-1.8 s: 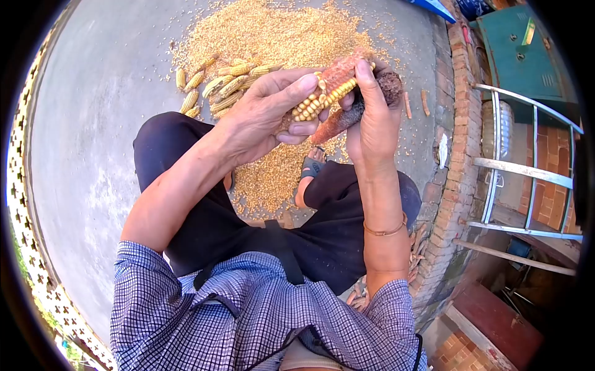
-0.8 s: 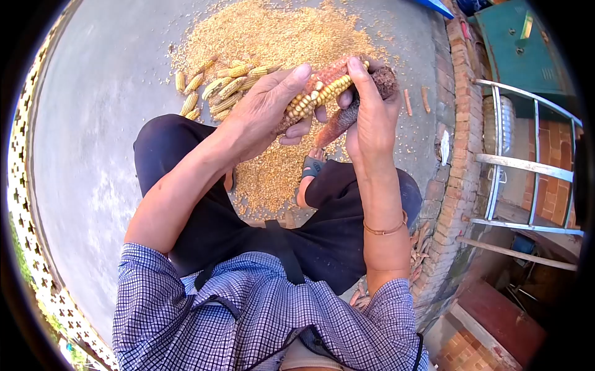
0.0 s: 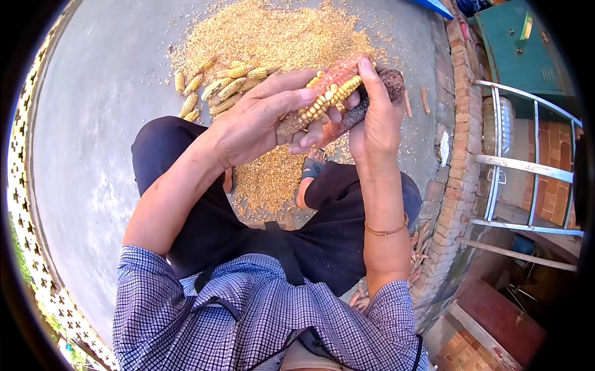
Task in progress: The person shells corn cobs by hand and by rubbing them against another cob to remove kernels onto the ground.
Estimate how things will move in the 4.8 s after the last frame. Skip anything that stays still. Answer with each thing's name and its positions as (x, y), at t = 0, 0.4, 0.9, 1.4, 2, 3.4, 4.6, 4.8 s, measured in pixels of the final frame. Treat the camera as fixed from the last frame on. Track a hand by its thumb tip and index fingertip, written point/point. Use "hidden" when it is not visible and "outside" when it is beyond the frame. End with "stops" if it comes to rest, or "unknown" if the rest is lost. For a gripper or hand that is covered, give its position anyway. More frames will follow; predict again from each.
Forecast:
left hand: (316, 79)/(339, 79) (312, 85)/(331, 81) (306, 80)/(325, 80) (310, 85)/(327, 79) (316, 86)/(333, 79) (307, 79)/(322, 69) (301, 56)/(321, 73) (315, 80)/(329, 81)
right hand: (363, 62)/(355, 64) (359, 63)/(354, 67) (360, 62)/(353, 64) (362, 59)/(353, 68) (361, 62)/(357, 68) (371, 61)/(361, 48) (363, 60)/(361, 54) (362, 60)/(364, 54)

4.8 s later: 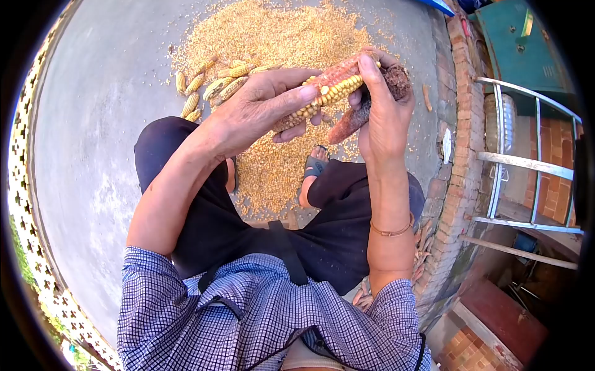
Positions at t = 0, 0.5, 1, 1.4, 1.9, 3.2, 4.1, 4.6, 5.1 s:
partly shelled yellow corn ear: (328, 90) (328, 90) (332, 90) (335, 89) (331, 85) (329, 82) (337, 82) (342, 82) (347, 60)
dark bare corn cob: (361, 110) (364, 113) (361, 115) (367, 111) (358, 112) (360, 106) (369, 103) (373, 100) (389, 101)
left hand: (318, 80)/(332, 80) (314, 69)/(333, 78) (312, 76)/(328, 76) (311, 72)/(329, 77) (313, 85)/(328, 79) (310, 76)/(324, 68) (317, 89)/(333, 65) (322, 98)/(338, 66) (297, 64)/(308, 48)
right hand: (364, 58)/(366, 52) (372, 58)/(366, 59) (367, 57)/(360, 63) (378, 60)/(371, 62) (370, 58)/(364, 61) (367, 59)/(365, 48) (380, 61)/(377, 43) (383, 64)/(380, 41) (406, 65)/(409, 46)

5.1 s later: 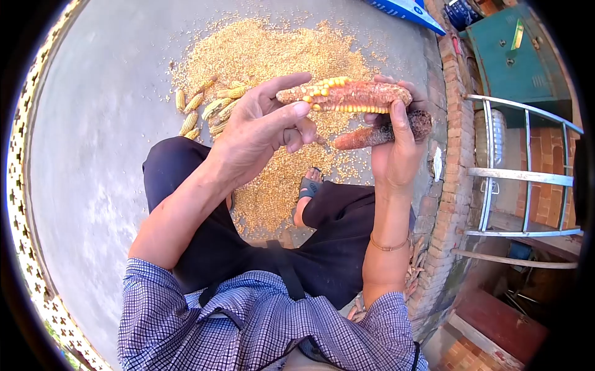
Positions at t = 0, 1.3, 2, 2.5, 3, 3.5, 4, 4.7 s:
partly shelled yellow corn ear: (347, 96) (286, 104) (297, 109) (300, 112) (302, 111) (303, 108) stops
dark bare corn cob: (382, 133) (314, 150) (307, 155) (315, 156) stops
left hand: (304, 101)/(311, 82) (279, 75)/(298, 56) (288, 92)/(311, 67) (289, 86)/(312, 63) (289, 86)/(314, 59) (289, 88)/(313, 57) (297, 95)/(316, 56) (290, 86)/(316, 58)
right hand: (398, 100)/(402, 81) (271, 157)/(278, 127) (265, 164)/(272, 137) (269, 163)/(275, 135) stops

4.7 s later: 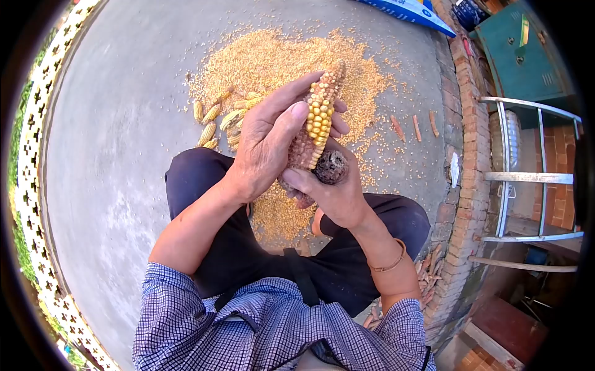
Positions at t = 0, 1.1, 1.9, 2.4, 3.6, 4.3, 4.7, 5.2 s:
dark bare corn cob: (330, 167) (318, 170) (326, 169) (326, 169) (330, 170) (324, 169) stops
left hand: (300, 102)/(324, 72) (295, 112)/(321, 84) (301, 110)/(324, 69) (304, 114)/(324, 70) (310, 117)/(329, 77) (306, 116)/(328, 76) (306, 120)/(323, 69) (311, 104)/(325, 74)
right hand: (286, 175)/(288, 146) (279, 170)/(288, 144) (283, 172)/(291, 140) (287, 171)/(294, 144) (289, 172)/(295, 140) (286, 167)/(294, 137) (288, 172)/(300, 143) (290, 172)/(298, 140)

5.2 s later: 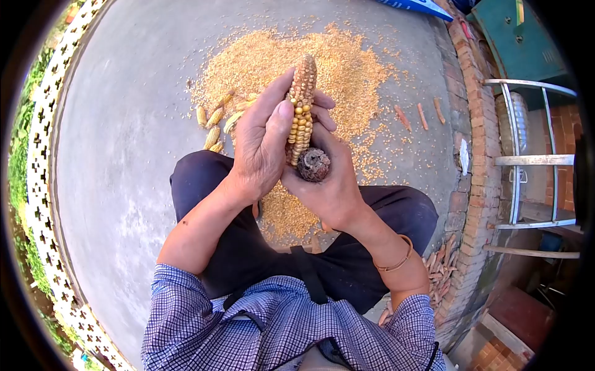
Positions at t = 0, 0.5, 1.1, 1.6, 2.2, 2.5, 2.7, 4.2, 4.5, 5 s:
partly shelled yellow corn ear: (301, 111) (298, 111) (311, 106) (309, 106) (308, 110) (315, 110) (315, 107) (302, 111) (312, 109) (304, 108)
dark bare corn cob: (313, 164) (309, 165) (326, 157) (325, 153) (328, 157) (331, 160) (332, 160) (310, 165) (323, 159) (328, 157)
left hand: (290, 98)/(304, 67) (290, 97)/(309, 72) (296, 108)/(304, 66) (296, 97)/(308, 73) (292, 94)/(313, 79) (301, 105)/(312, 72) (295, 100)/(314, 72) (284, 98)/(311, 87) (300, 99)/(322, 89) (297, 98)/(318, 92)
right hand: (281, 169)/(285, 136) (278, 167)/(283, 133) (281, 163)/(291, 139) (284, 160)/(299, 134) (284, 167)/(300, 135) (288, 169)/(304, 132) (288, 168)/(305, 132) (288, 167)/(305, 121) (292, 166)/(307, 119) (282, 172)/(294, 129)

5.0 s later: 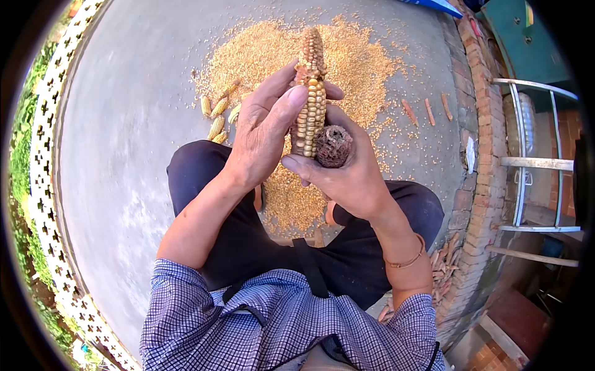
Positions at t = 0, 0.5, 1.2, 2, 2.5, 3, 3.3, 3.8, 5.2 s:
partly shelled yellow corn ear: (310, 95) (309, 97) (306, 96) (338, 141) (335, 139) (338, 138) (336, 136) (330, 145) (324, 147)
dark bare corn cob: (334, 147) (335, 150) (338, 143) (371, 144) (366, 142) (371, 142) (366, 143) (369, 135) (363, 141)
left hand: (303, 83)/(324, 79) (283, 82)/(309, 73) (288, 85)/(308, 70) (323, 110)/(348, 120) (318, 121)/(340, 124) (315, 120)/(340, 128) (323, 123)/(336, 127) (326, 130)/(337, 126) (312, 128)/(327, 132)
right hand: (285, 162)/(298, 117) (281, 168)/(299, 121) (289, 144)/(300, 121) (364, 95)/(358, 93) (365, 91)/(361, 87) (371, 90)/(367, 88) (359, 96)/(357, 98) (336, 109)/(342, 116) (340, 110)/(346, 114)

